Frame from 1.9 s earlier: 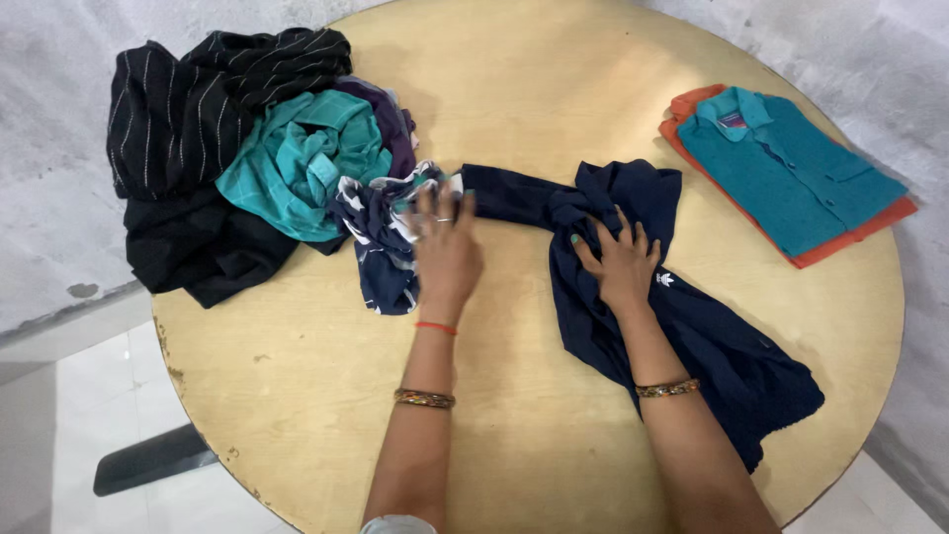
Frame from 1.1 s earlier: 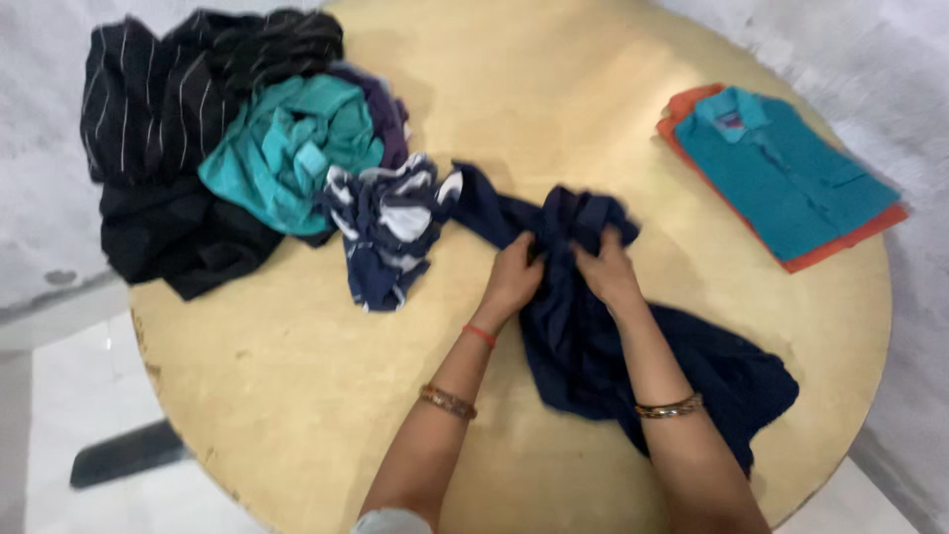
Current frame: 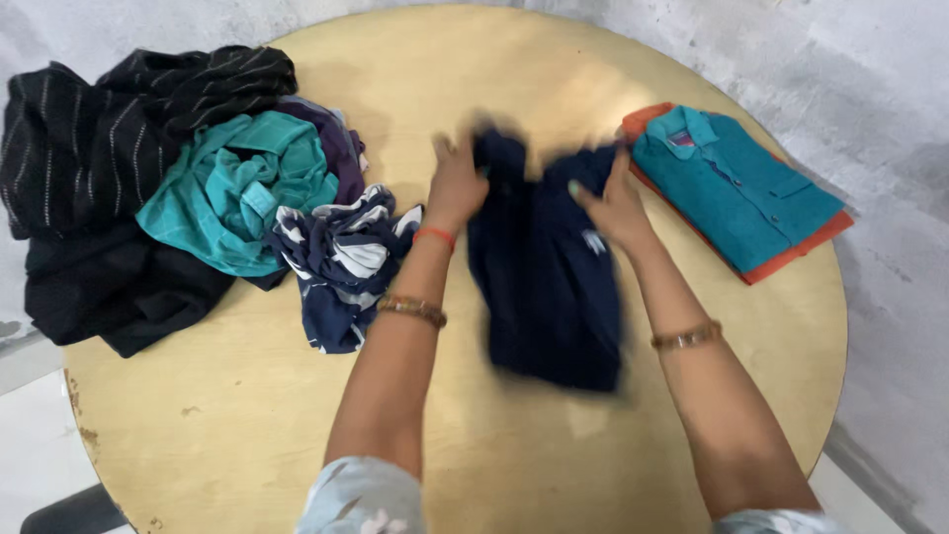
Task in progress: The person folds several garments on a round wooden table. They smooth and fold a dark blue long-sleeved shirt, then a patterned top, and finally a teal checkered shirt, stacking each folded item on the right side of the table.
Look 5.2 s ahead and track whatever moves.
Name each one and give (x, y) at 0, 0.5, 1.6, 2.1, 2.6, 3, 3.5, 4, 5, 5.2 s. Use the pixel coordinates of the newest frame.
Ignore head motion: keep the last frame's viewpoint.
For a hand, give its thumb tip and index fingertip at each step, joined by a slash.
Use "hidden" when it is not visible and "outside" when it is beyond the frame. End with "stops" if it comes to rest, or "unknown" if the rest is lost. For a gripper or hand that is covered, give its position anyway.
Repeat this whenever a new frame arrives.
navy blue track pants: (546, 267) (507, 154) (519, 249) (536, 291) (525, 317) (532, 295) (541, 303) (554, 298) (537, 314) (553, 322)
navy and white patterned garment: (344, 263) (344, 263) (344, 263) (320, 254) (341, 271) stops
left hand: (482, 175)/(473, 132) (503, 235)/(509, 206) (461, 315)/(480, 301) (390, 227)/(385, 217) (456, 211)/(449, 206) (452, 209)/(442, 172) (491, 210)/(488, 210) (545, 212)/(539, 209) (490, 250)/(460, 215) (515, 287)/(489, 245)
right hand: (576, 187)/(610, 149) (509, 260)/(521, 199) (581, 354)/(576, 338) (579, 315)/(587, 318) (489, 213)/(487, 201) (598, 196)/(605, 181) (604, 198)/(600, 197) (683, 197)/(684, 192) (562, 274)/(566, 234) (571, 267)/(575, 245)

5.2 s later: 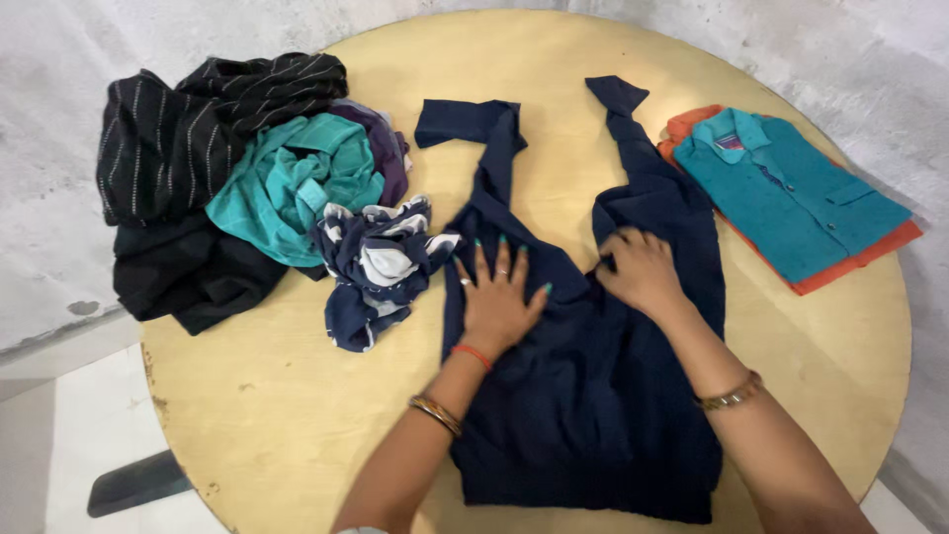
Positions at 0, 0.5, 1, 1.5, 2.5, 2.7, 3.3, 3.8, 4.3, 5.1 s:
navy blue track pants: (581, 326) (619, 290) (584, 317) (575, 304) (586, 298) (597, 295) (566, 269) (554, 267) (552, 265) (549, 247)
left hand: (544, 290)/(520, 248) (567, 329)/(547, 278) (541, 301)/(517, 256) (528, 299)/(511, 252) (527, 230)/(516, 200) (574, 276)/(561, 264) (518, 241)/(540, 244) (520, 279)/(492, 246) (502, 288)/(507, 259) (532, 315)/(539, 280)
right hand: (601, 272)/(606, 251) (524, 194)/(508, 169) (547, 169)/(551, 161) (494, 213)/(504, 207) (681, 278)/(698, 262) (721, 227)/(739, 213) (618, 239)/(598, 221) (607, 385)/(622, 367) (521, 412)/(542, 389) (667, 366)/(638, 336)

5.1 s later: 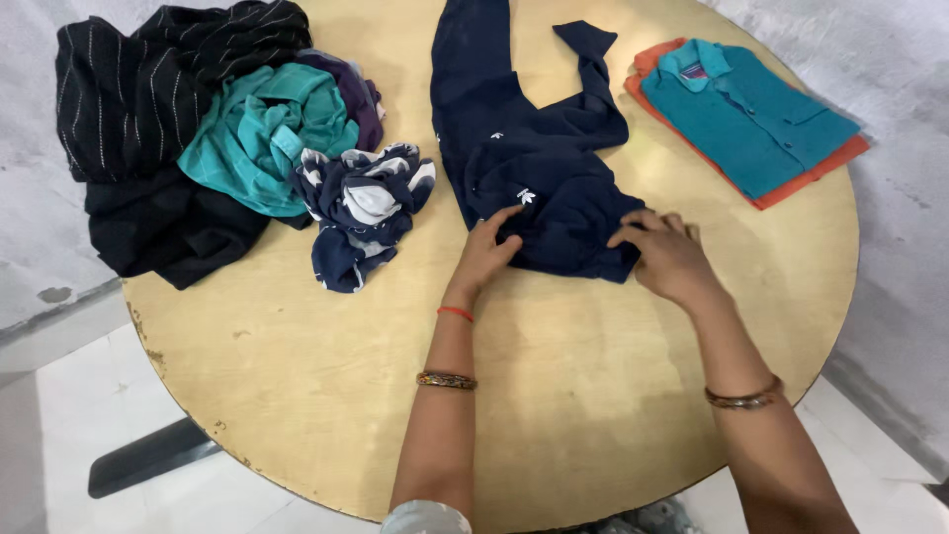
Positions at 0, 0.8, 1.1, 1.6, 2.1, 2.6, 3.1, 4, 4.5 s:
navy blue track pants: (526, 171) (528, 158) (567, 164) (599, 190) (596, 172) (651, 162) (645, 168) (550, 198) (603, 111)
left hand: (515, 239)/(519, 206) (525, 244)/(533, 205) (517, 224)/(522, 185) (558, 200)/(557, 180) (647, 198)/(632, 185) (623, 201)/(611, 187) (595, 249)/(576, 242) (397, 207)/(405, 202) (440, 165)/(435, 165)
right hand: (644, 270)/(616, 246) (635, 219)/(630, 195) (730, 150)/(737, 128) (717, 170)/(728, 127) (668, 204)/(669, 166) (740, 140)/(741, 89) (800, 84)/(802, 21) (678, 149)/(679, 121) (778, 48)/(791, 28)

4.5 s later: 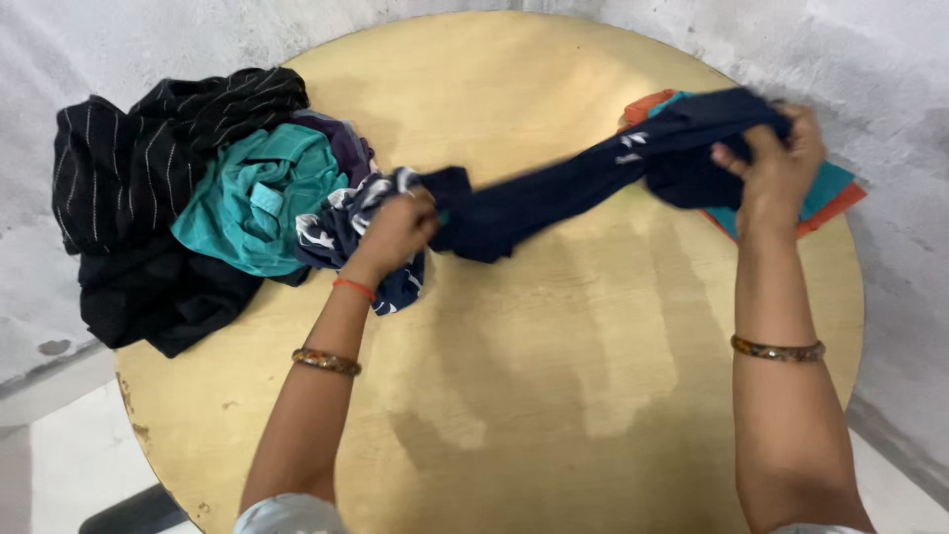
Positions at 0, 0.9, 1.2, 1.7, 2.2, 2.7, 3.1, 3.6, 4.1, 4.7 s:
navy blue track pants: (586, 178) (655, 161) (661, 180) (646, 262) (638, 263) (540, 220) (492, 304) (504, 296) (506, 297) (520, 315)
left hand: (429, 224)/(424, 224) (423, 193)/(411, 189) (420, 245)/(417, 232) (454, 345)/(466, 322) (435, 320)/(400, 324) (291, 254)/(284, 237) (208, 303)/(186, 296) (215, 303)/(154, 312) (180, 304)/(136, 332) (219, 296)/(184, 307)
right hand: (750, 125)/(761, 107) (948, 120)/(926, 103) (918, 136)/(904, 121) (849, 174)/(858, 157) (834, 184)/(843, 169) (769, 188)/(770, 157) (727, 299)/(707, 276) (743, 256)/(775, 267) (752, 242)/(781, 217) (485, 273)/(489, 244)

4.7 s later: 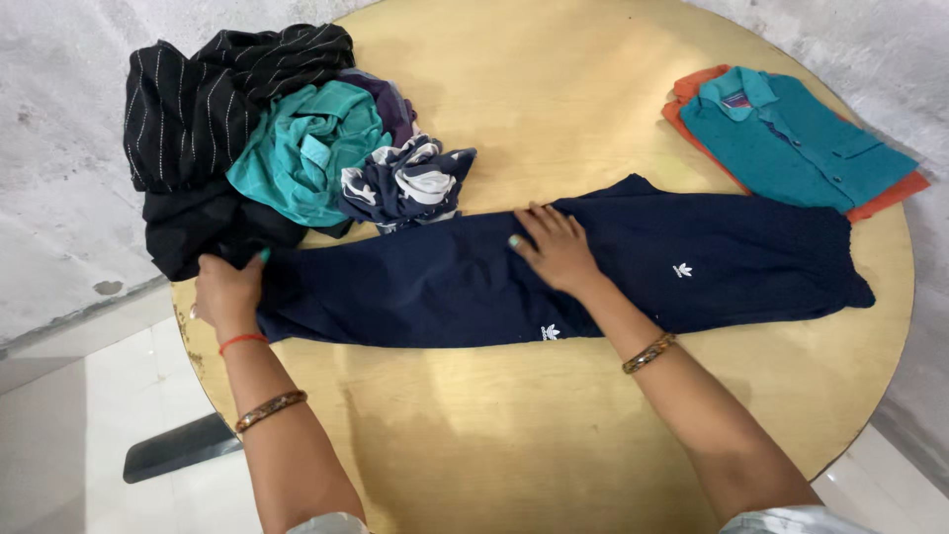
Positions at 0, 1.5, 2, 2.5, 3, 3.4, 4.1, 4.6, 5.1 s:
navy blue track pants: (549, 285) (611, 282) (635, 274) (640, 271) (646, 269) (646, 279) (655, 281) stops
left hand: (253, 251)/(219, 260) (532, 307)/(522, 293) (545, 343)/(535, 329) (467, 311)/(447, 300) (461, 314)/(451, 312) (460, 240)/(462, 238) (509, 255)/(514, 240) (500, 231)/(483, 238) (458, 240)/(471, 244)
right hand: (516, 240)/(521, 211) (614, 237)/(613, 206) (681, 269)/(712, 239) (472, 223)/(472, 216) (466, 197)/(477, 202) (481, 372)/(475, 353) (485, 375)/(484, 366) stops

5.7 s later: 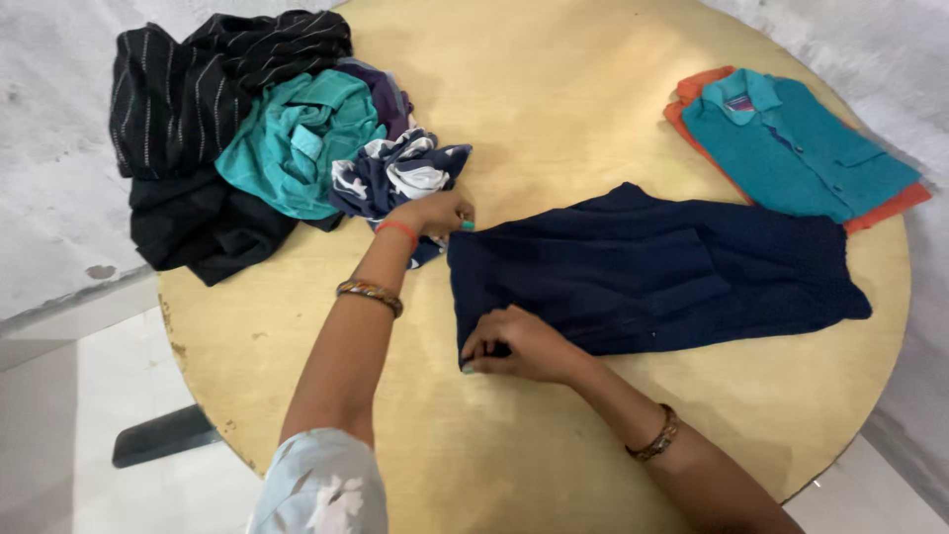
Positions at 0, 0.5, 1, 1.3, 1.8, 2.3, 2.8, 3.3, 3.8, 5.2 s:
navy blue track pants: (649, 276) (638, 279) (639, 277) (638, 277) (636, 273) (638, 270) (642, 272) (639, 271) (641, 275) (613, 267)
left hand: (462, 229)/(470, 227) (462, 243)/(465, 234) (459, 238)/(460, 235) (463, 238)/(462, 236) (463, 234)/(463, 236) (461, 237)/(460, 232) (462, 238)/(460, 233) (458, 232)/(455, 221) (526, 279)/(503, 234) (430, 238)/(437, 206)
right hand: (470, 371)/(472, 362) (669, 256)/(679, 217) (694, 220)/(702, 233) (691, 243)/(693, 249) (683, 238)/(711, 252) (685, 242)/(703, 249) (681, 246)/(689, 227) (697, 234)/(702, 224) (565, 268)/(591, 226) (553, 232)/(582, 193)

